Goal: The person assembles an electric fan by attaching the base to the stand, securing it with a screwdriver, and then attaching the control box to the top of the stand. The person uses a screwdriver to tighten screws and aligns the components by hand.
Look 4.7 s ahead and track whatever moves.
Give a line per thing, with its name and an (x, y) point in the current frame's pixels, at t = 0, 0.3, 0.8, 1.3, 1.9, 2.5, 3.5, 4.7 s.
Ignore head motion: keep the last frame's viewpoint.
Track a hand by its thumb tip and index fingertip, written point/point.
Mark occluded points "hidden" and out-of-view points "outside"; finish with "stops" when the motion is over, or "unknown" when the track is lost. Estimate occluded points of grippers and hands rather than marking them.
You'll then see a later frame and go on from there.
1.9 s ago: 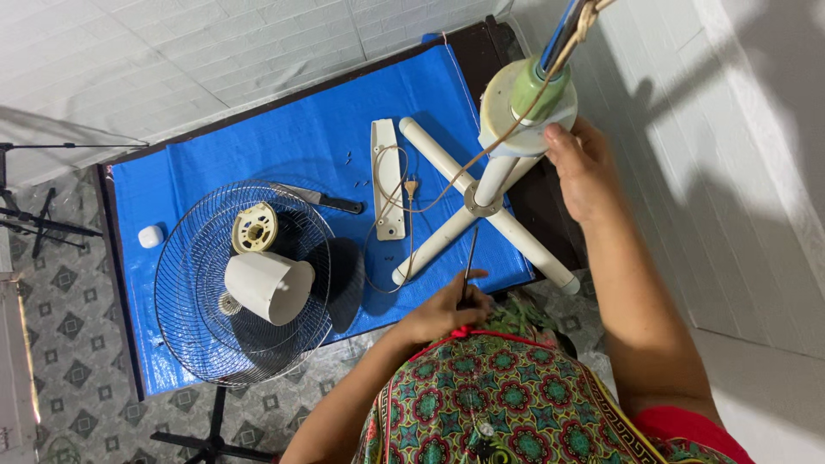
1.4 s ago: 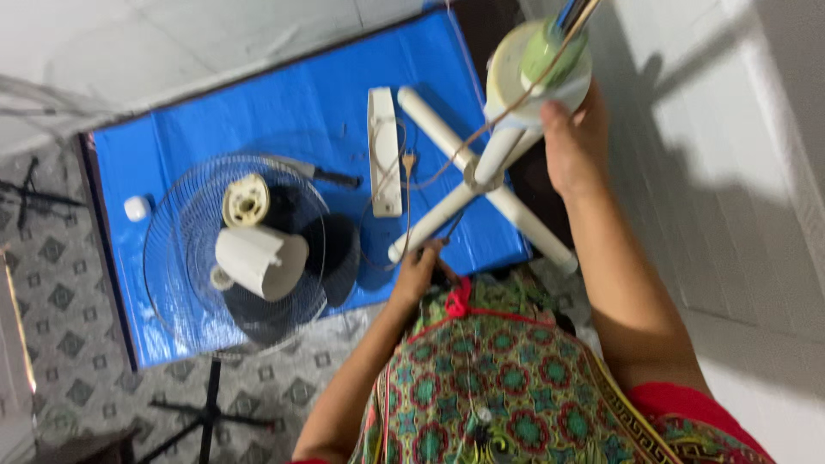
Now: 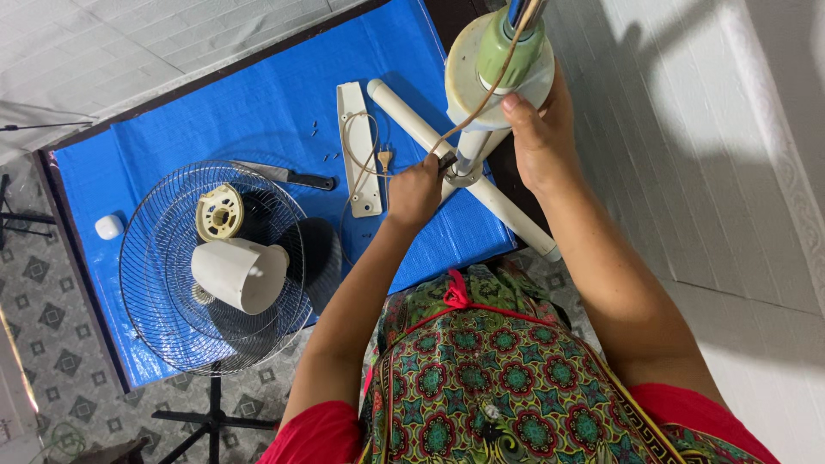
round cream base collar cover: (499, 72) (499, 73) (500, 75) (500, 74) (499, 77) (503, 81) (495, 92) (498, 87)
left hand: (445, 171)/(431, 171) (435, 175)/(424, 172) (439, 176)/(426, 176) (442, 177)/(428, 177) (433, 164)/(443, 157) (431, 163)/(422, 157) (442, 174)/(446, 167) (439, 165)/(430, 176)

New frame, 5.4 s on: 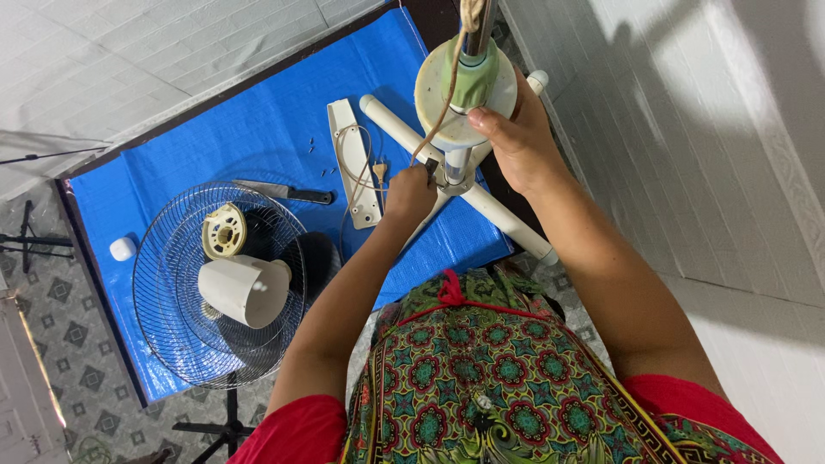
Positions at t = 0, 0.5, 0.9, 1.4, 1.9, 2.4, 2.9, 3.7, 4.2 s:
black T-handle screwdriver: (429, 169) (430, 168) (430, 171) (431, 167) (430, 186) (425, 197) (428, 188) stops
left hand: (432, 178)/(424, 181) (433, 178)/(424, 182) (432, 179)/(423, 182) (434, 177)/(425, 178) (434, 186)/(423, 189) (431, 201)/(421, 196) (432, 192)/(422, 192) stops

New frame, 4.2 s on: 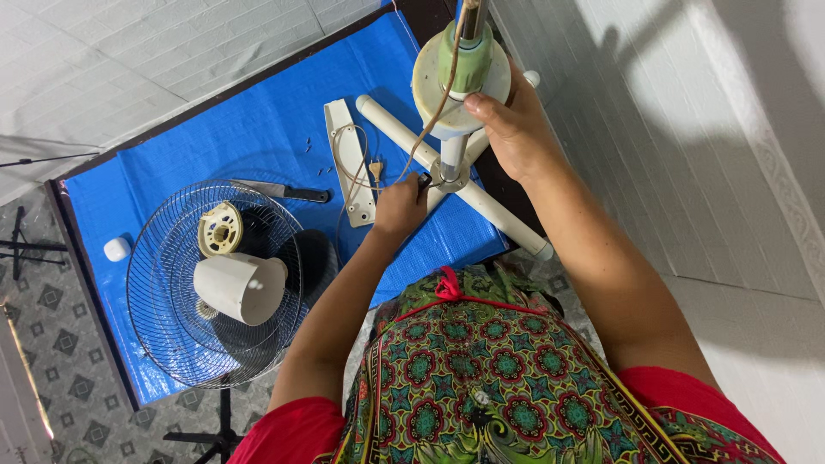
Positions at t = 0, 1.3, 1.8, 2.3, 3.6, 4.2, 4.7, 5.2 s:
black T-handle screwdriver: (423, 184) (435, 177) (425, 188) (413, 176) hidden (418, 161) (430, 175) hidden
round cream base collar cover: (460, 85) (460, 93) (458, 91) (453, 95) (446, 101) (445, 106) stops
left hand: (426, 188)/(417, 185) (426, 179)/(429, 176) (424, 191)/(424, 179) (419, 183)/(406, 176) (420, 167)/(396, 143) (415, 172)/(412, 163) (418, 181)/(425, 176) (431, 203)/(425, 201)
right hand: (469, 105)/(471, 52) (474, 111)/(465, 55) (469, 111)/(465, 52) (465, 112)/(464, 60) (459, 117)/(451, 73) (462, 121)/(449, 79) (464, 124)/(451, 76) (468, 123)/(453, 76)

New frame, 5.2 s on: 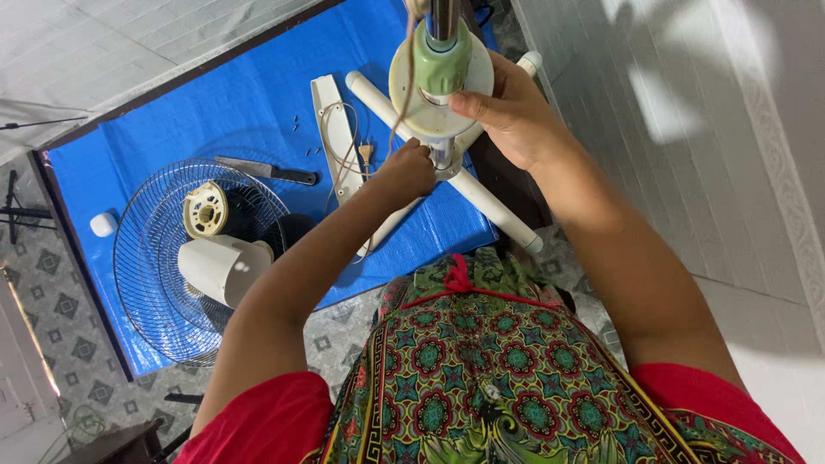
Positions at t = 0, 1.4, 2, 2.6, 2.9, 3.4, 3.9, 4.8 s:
black T-handle screwdriver: hidden hidden (397, 180) (409, 171) (409, 170) (414, 171) (406, 161) (416, 156)
left hand: (422, 187)/(416, 184) (426, 199)/(417, 194) (406, 185)/(409, 181) (414, 174)/(410, 174) (416, 174)/(408, 175) (416, 174)/(412, 175) (412, 166)/(405, 168) (413, 165)/(410, 165)

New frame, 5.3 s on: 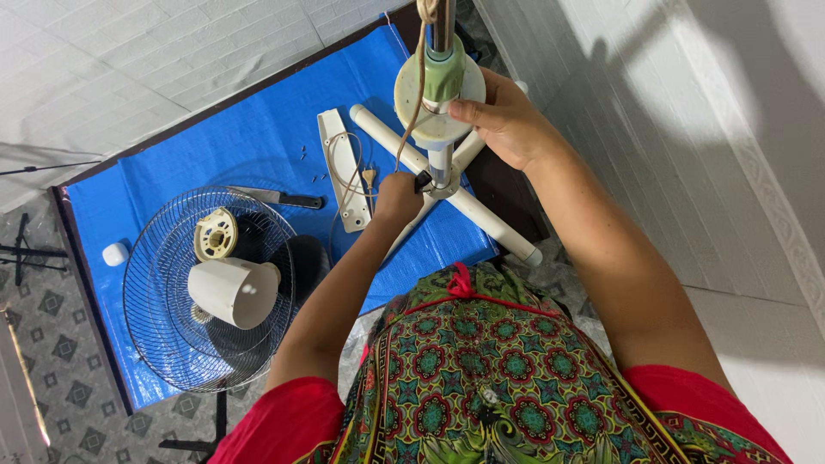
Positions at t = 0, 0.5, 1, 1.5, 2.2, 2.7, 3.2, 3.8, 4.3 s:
black T-handle screwdriver: (421, 180) (425, 184) (429, 175) (432, 180) (416, 210) (403, 233) (380, 263) (364, 303) (368, 307)
round cream base collar cover: (440, 99) (439, 99) (444, 105) (443, 120) (443, 126) (438, 102) (442, 136) (443, 179) (446, 183)
left hand: (415, 189)/(414, 190) (418, 190)/(417, 190) (421, 184)/(417, 181) (421, 190)/(421, 186) (426, 219)/(422, 211) (401, 237)/(400, 230) (385, 254)/(388, 252) (366, 292)/(372, 289) (370, 298)/(373, 295)
right hand: (453, 109)/(441, 77) (454, 107)/(442, 75) (457, 112)/(441, 83) (458, 123)/(441, 93) (455, 134)/(439, 106) (454, 117)/(467, 62) (438, 174)/(449, 100) (447, 203)/(457, 150) (448, 206)/(450, 158)

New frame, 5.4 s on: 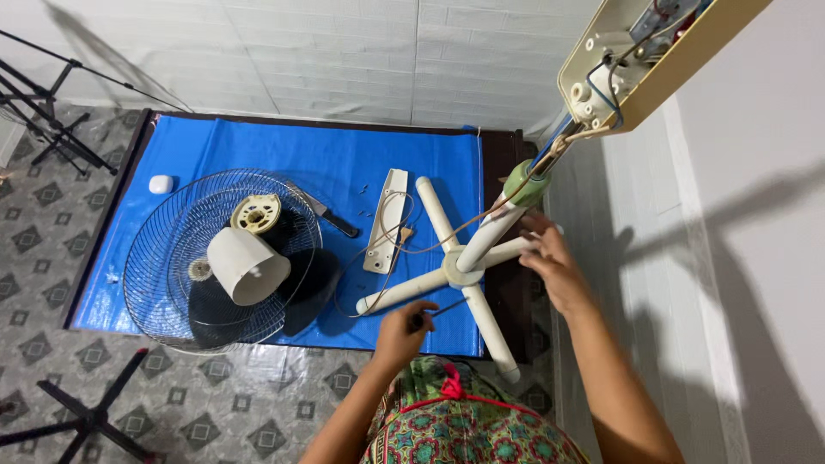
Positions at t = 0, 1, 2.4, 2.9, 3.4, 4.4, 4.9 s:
black T-handle screwdriver: (423, 318) (470, 279) (458, 293) stops
long cream control box cover: (387, 222) (433, 174) (414, 157) (426, 122) (464, 94) (655, 346) (658, 347)
left hand: (429, 322)/(436, 308) (426, 195)/(424, 183) (399, 182)/(395, 158) (403, 165)/(401, 153) (454, 130)/(481, 136) (549, 173)/(568, 154) (602, 201)/(648, 182)
right hand: (525, 256)/(534, 215) (478, 287)/(475, 285) (553, 256)/(556, 247) (538, 277)/(541, 266) (514, 243)/(516, 226) (624, 367)/(589, 322) (640, 358)/(617, 330)

